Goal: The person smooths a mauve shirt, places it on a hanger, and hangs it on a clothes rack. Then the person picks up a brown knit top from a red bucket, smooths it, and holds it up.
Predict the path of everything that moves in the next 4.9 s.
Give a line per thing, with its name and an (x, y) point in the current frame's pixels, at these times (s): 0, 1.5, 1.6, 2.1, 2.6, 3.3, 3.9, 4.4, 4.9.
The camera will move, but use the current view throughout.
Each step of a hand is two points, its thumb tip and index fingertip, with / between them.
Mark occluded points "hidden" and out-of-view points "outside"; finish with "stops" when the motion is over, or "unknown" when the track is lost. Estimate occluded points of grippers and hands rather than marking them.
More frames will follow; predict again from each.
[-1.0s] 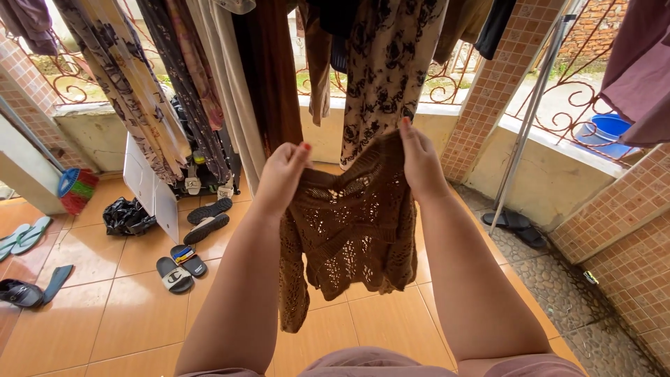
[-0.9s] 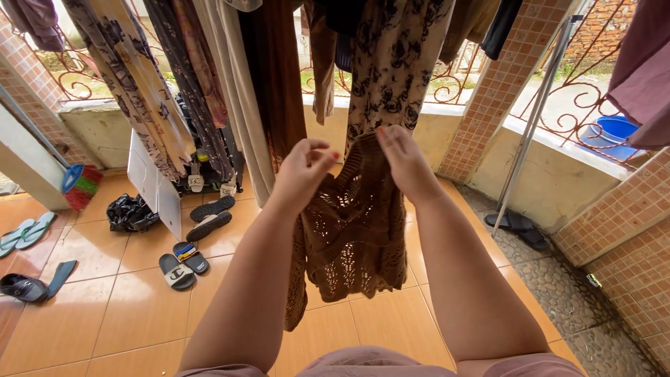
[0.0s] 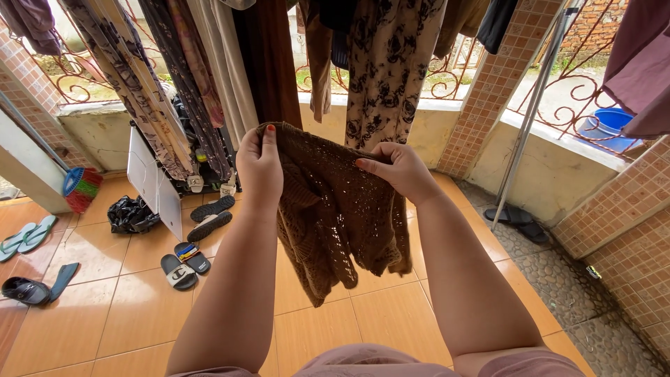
brown knit top: (335, 204) (301, 186) (301, 186) (298, 188) (293, 187) (338, 225) (305, 190) (287, 181) (280, 178)
left hand: (264, 129)/(279, 142) (188, 124)/(203, 128) (190, 123)/(205, 128) (178, 123)/(192, 125) (181, 129)/(198, 132) (339, 158)/(340, 155) (270, 132)/(273, 132) (246, 128)/(250, 133) (213, 123)/(221, 128)
right hand: (362, 161)/(370, 168) (405, 132)/(396, 146) (403, 129)/(399, 149) (394, 147)/(398, 142) (411, 135)/(401, 137) (348, 135)/(342, 148) (371, 151)/(364, 145) (385, 133)/(377, 134) (389, 149)/(388, 144)

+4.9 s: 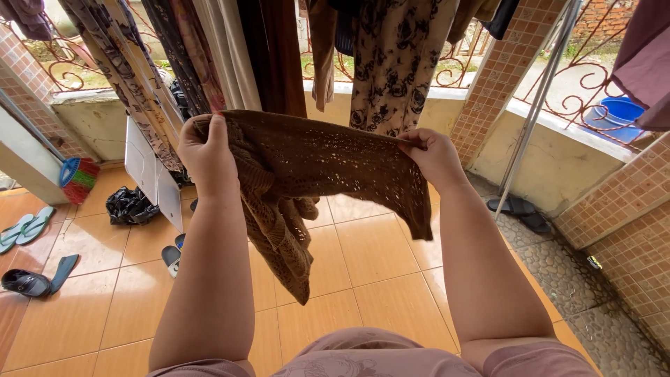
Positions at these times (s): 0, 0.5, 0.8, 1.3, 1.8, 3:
brown knit top: (285, 176) (285, 173) (284, 169) (287, 174) (297, 173) (416, 202)
left hand: (214, 118)/(222, 123) (207, 117)/(212, 121) (198, 117)/(204, 120) (194, 121)/(200, 124) (218, 117)/(223, 122) (398, 118)/(395, 111)
right hand: (398, 144)/(397, 139) (425, 138)/(426, 140) (440, 140)/(433, 129) (453, 127)/(453, 143) (474, 118)/(476, 143) (412, 150)/(408, 139)

